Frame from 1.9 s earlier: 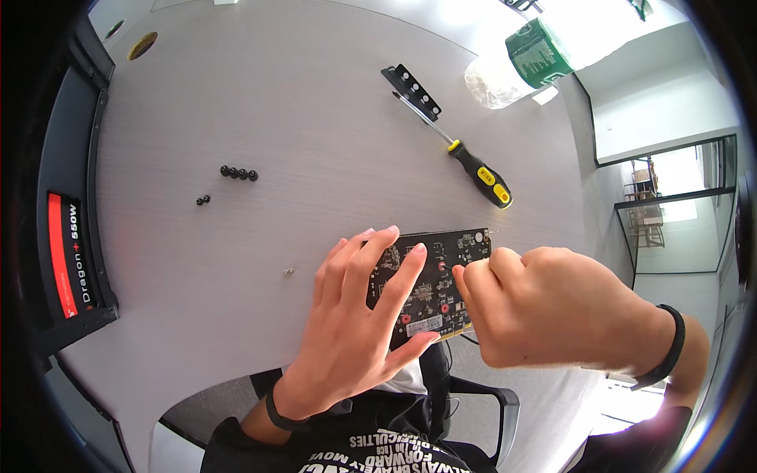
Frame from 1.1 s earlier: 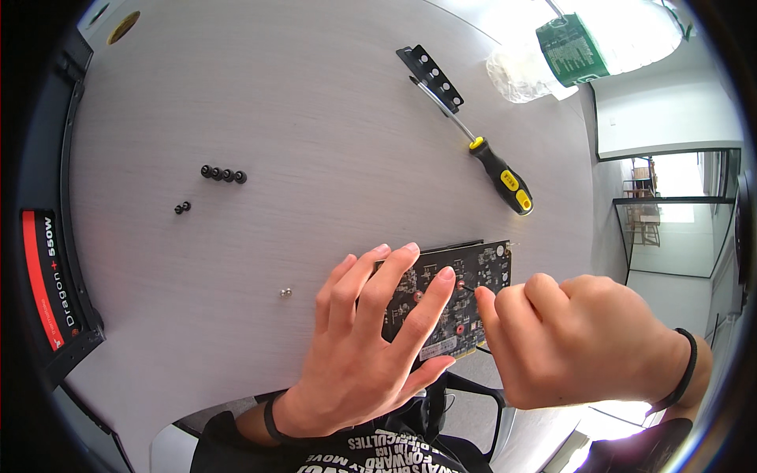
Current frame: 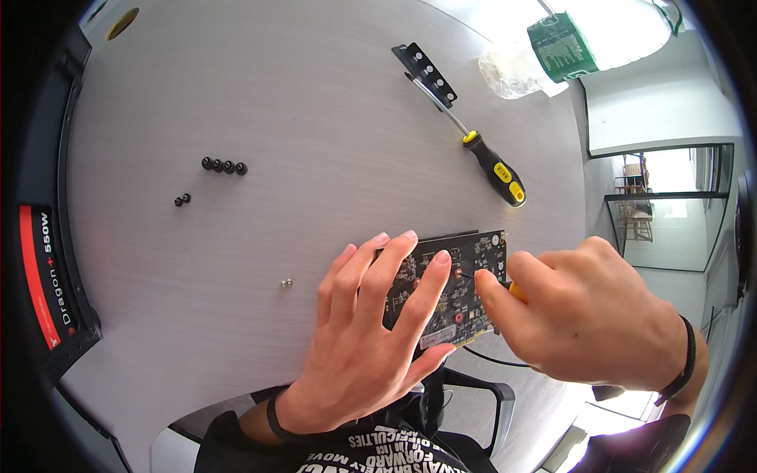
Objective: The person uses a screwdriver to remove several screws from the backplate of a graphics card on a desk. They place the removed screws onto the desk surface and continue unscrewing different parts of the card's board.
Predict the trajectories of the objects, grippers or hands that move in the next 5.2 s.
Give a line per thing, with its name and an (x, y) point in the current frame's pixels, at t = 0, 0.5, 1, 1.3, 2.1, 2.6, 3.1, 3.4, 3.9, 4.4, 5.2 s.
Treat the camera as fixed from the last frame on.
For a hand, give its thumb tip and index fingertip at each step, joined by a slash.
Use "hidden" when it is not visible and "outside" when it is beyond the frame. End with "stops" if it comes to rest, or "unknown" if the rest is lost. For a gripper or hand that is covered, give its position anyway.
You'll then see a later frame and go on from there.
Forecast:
small yellow-handled screwdriver: (512, 289) (517, 285) (518, 255) (505, 277) (508, 304) (518, 290) (527, 241) (525, 239) (520, 241) (520, 241) (567, 312)
small silver screw: (284, 284) (284, 284) (284, 284) (281, 282) (275, 277) (371, 351) (405, 334) (414, 330) (420, 329) (421, 333) (424, 337)
left hand: (439, 344)/(443, 258) (432, 341)/(442, 255) (441, 345)/(423, 262) (378, 333)/(342, 266) (267, 284)/(264, 279) (347, 349)/(354, 347) (377, 330)/(390, 325) (381, 324)/(401, 319) (389, 324)/(408, 318) (383, 327)/(409, 316) (414, 354)/(401, 304)
right hand: (530, 318)/(504, 284) (541, 317)/(504, 279) (549, 291)/(536, 259) (490, 291)/(495, 255) (488, 304)/(504, 280) (504, 289)/(513, 266) (516, 246)/(523, 221) (515, 243)/(519, 219) (509, 245)/(514, 219) (509, 246)/(512, 221) (577, 319)/(574, 300)

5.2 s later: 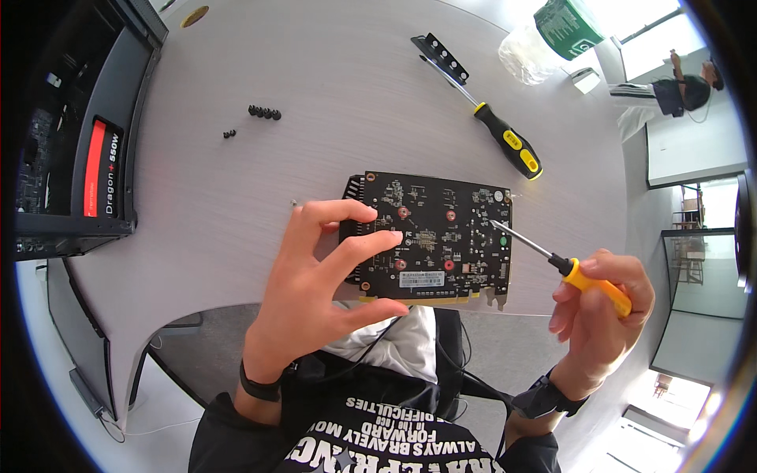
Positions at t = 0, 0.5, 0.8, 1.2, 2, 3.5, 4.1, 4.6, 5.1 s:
small yellow-handled screwdriver: (574, 272) (508, 293) (498, 291) (491, 294) (495, 280) (501, 269) (496, 239) (471, 295) (459, 283)
left hand: (403, 304)/(392, 239) (406, 312)/(401, 247) (406, 315)/(406, 259) (406, 314)/(403, 258) (403, 314)/(405, 259) (402, 316)/(404, 260) (404, 316)/(406, 262) (405, 311)/(404, 261) (367, 290)/(366, 221)
right hand: (585, 280)/(583, 260) (491, 313)/(515, 267) (479, 304)/(504, 264) (461, 313)/(497, 272) (484, 287)/(495, 263) (466, 265)/(489, 264) (522, 223)/(496, 227) (412, 308)/(450, 283) (415, 284)/(443, 274)

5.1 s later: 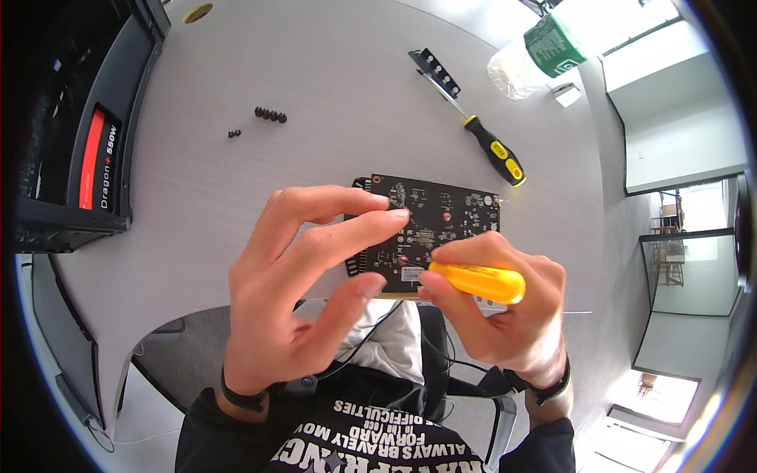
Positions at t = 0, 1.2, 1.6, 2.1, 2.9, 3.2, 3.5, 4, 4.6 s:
small yellow-handled screwdriver: (459, 277) (446, 266) (442, 270) (437, 281) (448, 267) (433, 278) (428, 278) (420, 279) (418, 265)
left hand: (378, 284)/(378, 221) (428, 261)/(436, 233) (450, 294)/(454, 242) (426, 279)/(448, 250) (440, 273)/(456, 244) (417, 275)/(426, 254) (409, 268)/(421, 253) (414, 276)/(426, 251) (413, 268)/(417, 240)
right hand: (419, 278)/(445, 269) (473, 280)/(453, 236) (456, 285)/(496, 273) (457, 307)/(477, 256) (453, 299)/(506, 281) (430, 302)/(498, 277) (433, 303)/(453, 276) (422, 304)/(482, 273) (427, 298)/(467, 238)

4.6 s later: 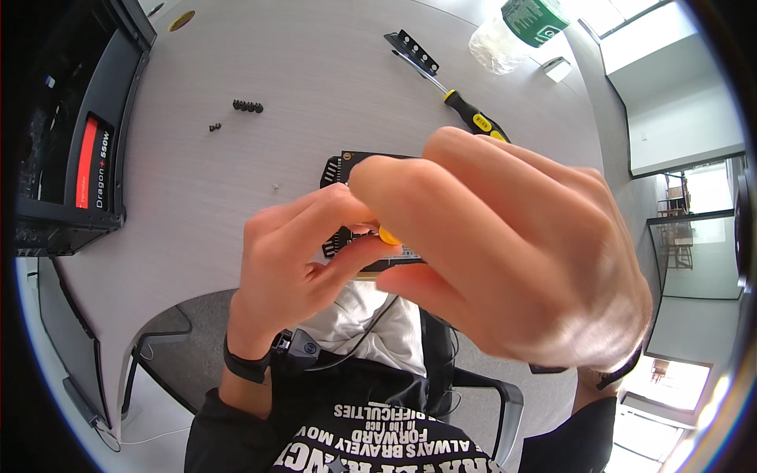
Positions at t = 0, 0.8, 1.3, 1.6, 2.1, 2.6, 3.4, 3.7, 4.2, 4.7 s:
small yellow-handled screwdriver: (388, 236) (404, 238) (436, 241) (428, 264) (421, 248) (421, 255) (428, 252) (427, 250) (399, 239) hidden
left hand: (390, 244)/(389, 211) (407, 255)/(420, 225) (386, 272)/(380, 190) (373, 287)/(389, 194) (385, 287)/(390, 182) (372, 272)/(382, 182) (381, 267)/(386, 176) (383, 265)/(389, 173) (389, 270)/(388, 174) (380, 275)/(382, 180)
right hand: (395, 270)/(430, 200) (432, 277)/(464, 249) (446, 259)/(452, 258) (450, 272)/(457, 283) (436, 269)/(446, 274) (421, 269)/(423, 276) (452, 270)/(431, 242) (465, 274)/(436, 252) (447, 237)/(419, 244) (429, 216)/(479, 252)

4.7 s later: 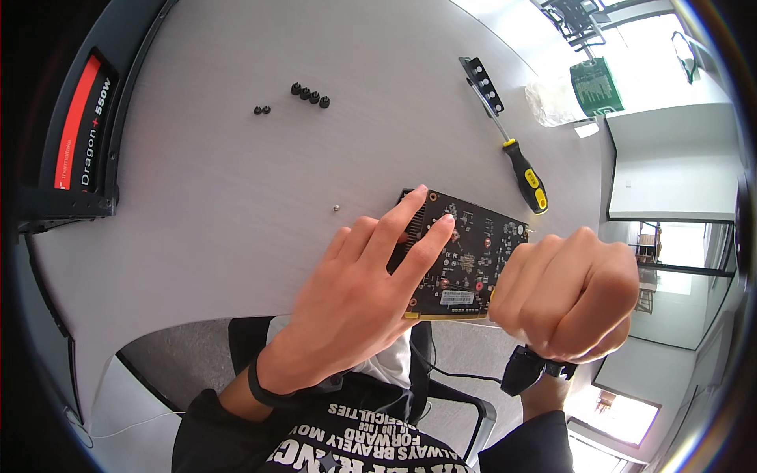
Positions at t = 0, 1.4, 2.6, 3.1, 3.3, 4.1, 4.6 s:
small yellow-handled screwdriver: hidden (501, 312) (496, 325) (511, 334) (515, 337) (493, 339) (487, 311)
left hand: (413, 308)/(448, 222) (424, 306)/(449, 223) (416, 305)/(447, 221) (415, 299)/(446, 226) (417, 301)/(445, 230) (417, 311)/(449, 240) (411, 294)/(447, 230)
right hand: (562, 317)/(568, 335) (626, 330)/(585, 349) (526, 330)/(518, 311) (526, 335)/(504, 321) (524, 338)/(512, 321) (506, 344)/(510, 325) (523, 323)/(510, 300)

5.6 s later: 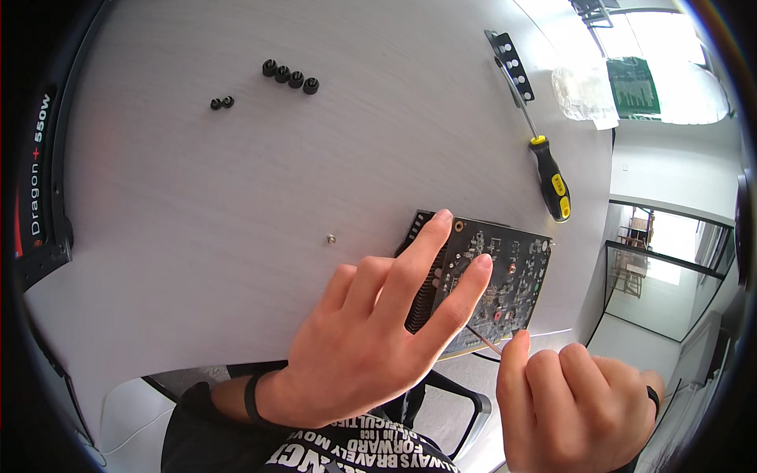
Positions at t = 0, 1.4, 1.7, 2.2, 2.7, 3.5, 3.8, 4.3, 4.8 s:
small yellow-handled screwdriver: (497, 349) (503, 299) (548, 323) (558, 298) (533, 275) (529, 282) (527, 286) (525, 293) (522, 295)
small silver screw: (331, 239) (331, 239) (331, 239) (337, 224) (344, 208) (334, 225) (413, 284) hidden hidden
left hand: (432, 309)/(472, 258) (432, 291)/(484, 221) (427, 284)/(479, 217) (381, 305)/(425, 244) (329, 218)/(334, 199) (321, 233)/(320, 233) (411, 286)/(425, 284) (462, 301)/(497, 294) (455, 303)/(490, 294)
right hand: (543, 355)/(535, 335) (518, 320)/(536, 331) (529, 319)/(549, 315) (543, 294)/(555, 281) (522, 271)/(529, 261) (516, 278)/(528, 267) (514, 281)/(527, 269) (509, 289)/(524, 273) (506, 292)/(523, 274)

